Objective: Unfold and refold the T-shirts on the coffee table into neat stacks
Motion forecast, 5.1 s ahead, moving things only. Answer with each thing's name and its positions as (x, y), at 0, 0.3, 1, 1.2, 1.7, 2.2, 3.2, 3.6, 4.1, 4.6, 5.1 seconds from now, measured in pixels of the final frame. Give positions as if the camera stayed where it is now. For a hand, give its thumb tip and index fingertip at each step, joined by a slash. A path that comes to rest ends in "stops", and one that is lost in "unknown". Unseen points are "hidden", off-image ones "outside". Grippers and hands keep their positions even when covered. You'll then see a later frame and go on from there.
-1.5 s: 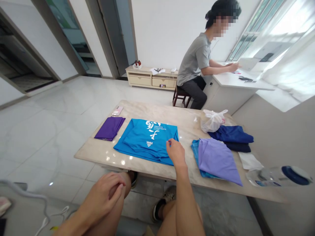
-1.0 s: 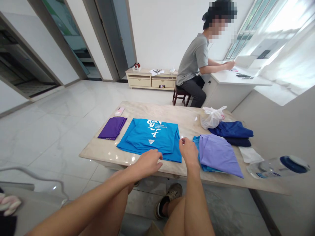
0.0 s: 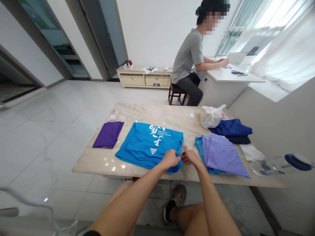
bright blue T-shirt with white print: (151, 146) (152, 150) (144, 146) (143, 147) (141, 147) (143, 154) (152, 136) (152, 148) (154, 151) (166, 157) (269, 233)
left hand: (178, 158)/(177, 158) (177, 168)/(177, 167) (139, 150)/(137, 152) (131, 149)/(128, 152) (124, 149)/(122, 149) (131, 155)/(125, 156) (138, 131)/(135, 131) (138, 136)/(136, 135) (137, 138)/(139, 137) (150, 142)/(153, 141) (163, 148)/(162, 146)
right hand: (183, 144)/(181, 155) (179, 140)/(181, 146) (154, 125)/(154, 128) (147, 128)/(146, 130) (155, 141)/(157, 145) (158, 151)/(160, 153) (170, 132)/(171, 133) (168, 136)/(171, 136) (163, 147)/(166, 150) (174, 153)/(179, 153) (297, 224)/(309, 230)

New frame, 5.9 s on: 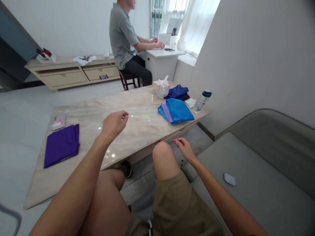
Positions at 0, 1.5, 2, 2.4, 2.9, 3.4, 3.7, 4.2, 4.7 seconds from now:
left hand: (127, 116)/(128, 115) (128, 189)/(124, 173) (118, 189)/(115, 173) (120, 187)/(119, 172) (108, 198)/(107, 180) (108, 198)/(107, 180) (109, 198)/(107, 180) (106, 201)/(104, 182) (87, 189)/(96, 181)
right hand: (176, 139)/(175, 140) (159, 178)/(162, 155) (151, 175)/(152, 155) unknown

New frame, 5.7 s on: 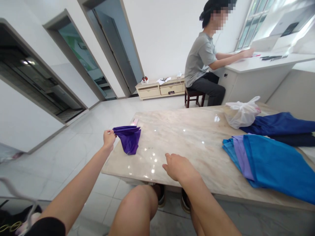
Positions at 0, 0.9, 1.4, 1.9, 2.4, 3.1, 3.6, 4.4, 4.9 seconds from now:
purple T-shirt with pink striped sleeve: (128, 138) (179, 154) (177, 159) (168, 144) (166, 147) (164, 150) (163, 157) (163, 157) (169, 161)
left hand: (115, 128)/(113, 130) (174, 144)/(169, 134) (167, 139)/(168, 147) (138, 130)/(142, 136) unknown
right hand: (165, 164)/(167, 159) (183, 144)/(176, 134) (187, 145)/(180, 139) (192, 138)/(184, 128) (175, 155)/(173, 147) (180, 140)/(184, 140) (171, 163)/(175, 162) (174, 144)/(176, 147) (174, 140)/(180, 142)

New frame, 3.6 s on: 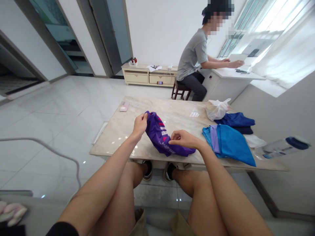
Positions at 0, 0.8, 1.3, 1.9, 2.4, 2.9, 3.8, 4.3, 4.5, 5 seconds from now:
purple T-shirt with pink striped sleeve: (161, 137) (162, 136) (167, 140) (165, 139) (170, 147) (168, 144) (167, 143) (167, 126) (165, 126) (153, 138)
left hand: (148, 113)/(149, 120) (148, 111)/(149, 116) (161, 123)/(154, 132) (147, 117)/(145, 115) (176, 132)/(172, 131) (168, 127)/(167, 128) (165, 125)/(161, 128) (116, 112)/(112, 113) (108, 113)/(107, 112) (139, 117)/(141, 116)
right hand: (170, 141)/(172, 140) (173, 126)/(174, 129) (175, 122)/(179, 124) (171, 125)/(172, 125) (165, 119)/(170, 127) (168, 120)/(167, 126) (169, 123)/(171, 130) (217, 119)/(214, 117) (220, 118)/(217, 115) (170, 135)/(169, 128)

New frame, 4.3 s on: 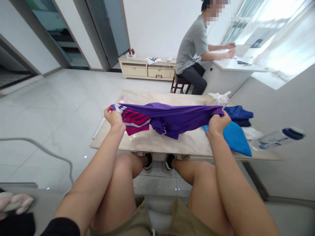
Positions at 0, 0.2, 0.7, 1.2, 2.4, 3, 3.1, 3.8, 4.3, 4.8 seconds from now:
purple T-shirt with pink striped sleeve: (166, 119) (165, 120) (153, 131) (166, 127) (166, 121) (165, 129) (167, 129) (169, 132) (163, 134) (165, 130)
left hand: (115, 106)/(111, 107) (107, 106)/(105, 105) (138, 111)/(140, 110) (167, 119)/(163, 115) (145, 105)/(148, 105) (163, 106)/(163, 108) (169, 113)/(166, 108) (156, 141)/(156, 135) (148, 114)/(151, 113) (146, 121)/(147, 117)
right hand: (216, 111)/(213, 109) (219, 111)/(216, 108) (170, 128)/(168, 122) (168, 113)/(169, 122) (186, 106)/(185, 108) (168, 111)/(167, 116) (171, 109)/(170, 113) (178, 108)/(177, 114) (185, 116)/(184, 113) (181, 119)/(176, 114)

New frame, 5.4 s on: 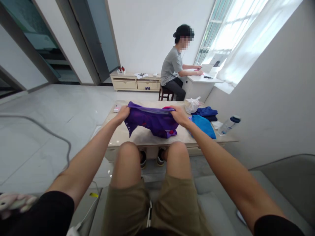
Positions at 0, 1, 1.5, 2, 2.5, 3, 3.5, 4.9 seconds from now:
purple T-shirt with pink striped sleeve: (153, 121) (153, 140) (153, 129) (152, 127) (152, 124) (152, 134) (151, 128) (152, 122)
left hand: (133, 100)/(134, 109) (113, 138)/(112, 136) (98, 124)/(104, 119) (101, 117)/(102, 118) (111, 105)/(110, 105) (140, 133)/(138, 128) (142, 112)/(140, 109) (140, 126)/(139, 122)
right hand: (169, 110)/(164, 111) (197, 128)/(194, 128) (201, 118)/(195, 113) (200, 118)/(195, 116) (187, 107)/(186, 106) (162, 134)/(165, 129) (159, 111)/(162, 109) (163, 126)/(164, 122)

